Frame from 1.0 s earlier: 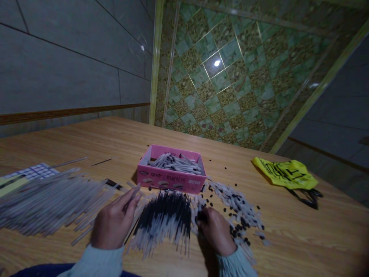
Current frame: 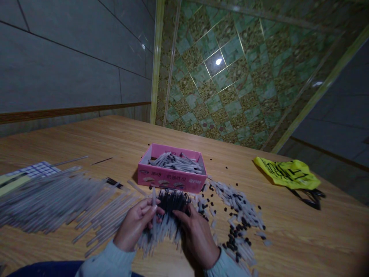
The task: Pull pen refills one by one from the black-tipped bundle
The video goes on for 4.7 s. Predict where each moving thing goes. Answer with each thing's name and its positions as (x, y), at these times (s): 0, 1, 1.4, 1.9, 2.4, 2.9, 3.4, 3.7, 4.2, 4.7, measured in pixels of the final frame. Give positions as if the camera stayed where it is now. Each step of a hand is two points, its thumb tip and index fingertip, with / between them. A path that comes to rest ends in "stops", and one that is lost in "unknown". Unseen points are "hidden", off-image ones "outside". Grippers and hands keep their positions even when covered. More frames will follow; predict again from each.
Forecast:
black-tipped pen refill: hidden (180, 224) (178, 226) (175, 230) (174, 226) hidden hidden hidden hidden hidden
left hand: (159, 205)/(159, 203) (156, 206)/(154, 204) (155, 205)/(154, 204) (157, 207)/(155, 206) (162, 208)/(158, 211) stops
right hand: (186, 226)/(175, 215) (190, 238)/(182, 228) unknown

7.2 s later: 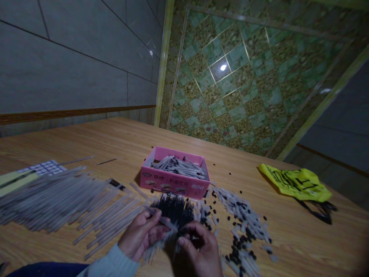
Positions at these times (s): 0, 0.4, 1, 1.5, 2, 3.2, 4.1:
translucent pen barrel: (161, 219) (162, 220) (163, 222) (162, 220) (163, 221) (159, 222) (177, 229)
left hand: (164, 212)/(158, 214) (165, 213)/(158, 214) (169, 215)/(160, 215) (169, 216)/(159, 215) (169, 216)/(160, 215) (164, 211)/(165, 211) (175, 234)/(179, 228)
right hand: (180, 239)/(182, 237) (181, 238)/(181, 237) (184, 232)/(185, 244) (180, 234)/(181, 236) (184, 231)/(183, 249) (204, 225)/(198, 211) (199, 220)/(196, 215)

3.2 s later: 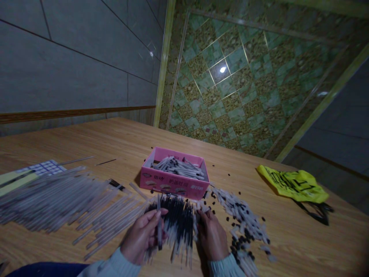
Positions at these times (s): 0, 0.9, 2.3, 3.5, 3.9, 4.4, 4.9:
translucent pen barrel: (159, 222) (177, 229) (176, 232) (191, 196) (191, 166) hidden hidden
left hand: (164, 212)/(165, 212) (175, 234)/(179, 228) (170, 232)/(179, 233) (131, 221)/(133, 222) (132, 221)/(132, 223) (164, 212)/(163, 219) (166, 214)/(163, 220)
right hand: (204, 225)/(197, 212) (199, 220)/(196, 215) (192, 224)/(192, 237) (211, 205)/(208, 210) (205, 163)/(203, 166) (202, 214)/(199, 215) (190, 244)/(195, 239)

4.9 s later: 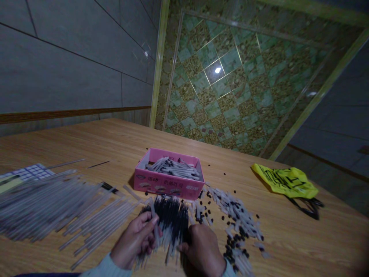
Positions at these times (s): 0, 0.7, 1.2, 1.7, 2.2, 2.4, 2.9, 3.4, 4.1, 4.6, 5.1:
translucent pen barrel: (155, 220) (146, 210) (149, 216) (150, 215) (152, 217) (153, 216) (150, 215) (151, 217) stops
black-tipped pen refill: hidden (167, 237) (159, 242) hidden hidden hidden hidden hidden hidden hidden hidden
left hand: (160, 216)/(157, 222) (152, 213)/(150, 212) (153, 212)/(151, 214) (148, 216)/(150, 212) (150, 218)/(152, 213) (151, 218)/(152, 213) (157, 213)/(152, 214) (158, 213)/(153, 215) stops
right hand: (185, 245)/(190, 240) (174, 265)/(177, 269) (170, 273)/(178, 274) (200, 210)/(199, 215) (203, 223)/(199, 225) (206, 228)/(200, 227) (174, 231)/(175, 227) (172, 234)/(173, 230) (181, 221)/(177, 218) (172, 232)/(175, 228) (171, 234)/(173, 232)

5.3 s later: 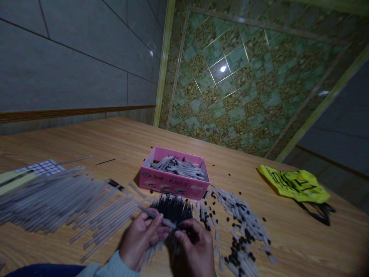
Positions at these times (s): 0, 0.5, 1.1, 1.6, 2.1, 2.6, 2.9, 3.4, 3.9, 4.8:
translucent pen barrel: (158, 218) (158, 219) (158, 219) (159, 220) (159, 219) (167, 215) (174, 221) (179, 225) (177, 230) (185, 204)
left hand: (166, 215)/(158, 214) (167, 216)/(159, 216) (167, 216)/(159, 215) (167, 216)/(159, 216) (164, 215)/(161, 215) (167, 220)/(170, 212) (169, 227)/(175, 218) (172, 230)/(178, 226) (173, 234)/(174, 241) (123, 220)/(126, 217)
right hand: (179, 233)/(178, 232) (182, 223)/(179, 239) (179, 227)/(177, 244) (177, 229)/(178, 241) (194, 216)/(194, 226) (200, 220)/(196, 215) (200, 211)/(199, 205) (194, 215)/(194, 212) (188, 223)/(190, 224) (207, 210)/(207, 211)

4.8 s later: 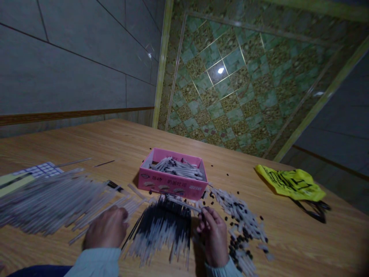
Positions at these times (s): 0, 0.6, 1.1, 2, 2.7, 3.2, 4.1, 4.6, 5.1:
translucent pen barrel: (183, 204) (189, 186) (186, 168) hidden hidden hidden hidden hidden hidden
translucent pen barrel: hidden hidden (141, 214) (157, 221) (159, 226) (159, 226) (157, 222) (154, 217) (155, 216)
black-tipped pen refill: hidden hidden hidden hidden hidden hidden (174, 246) (181, 225) (177, 232)
left hand: (122, 221)/(125, 217) (126, 216)/(131, 218) (142, 202)/(145, 200) (162, 216)/(161, 216) (164, 220)/(164, 220) (165, 220)/(164, 219) (162, 217)/(162, 217) (154, 211)/(154, 207) (153, 214)/(154, 209)
right hand: (204, 209)/(205, 210) (207, 195)/(207, 193) (197, 167)/(200, 165) (201, 226)/(200, 230) (206, 219)/(204, 221) (207, 226)/(202, 221) (182, 252)/(166, 255) (190, 233)/(182, 229) (199, 243)/(196, 241)

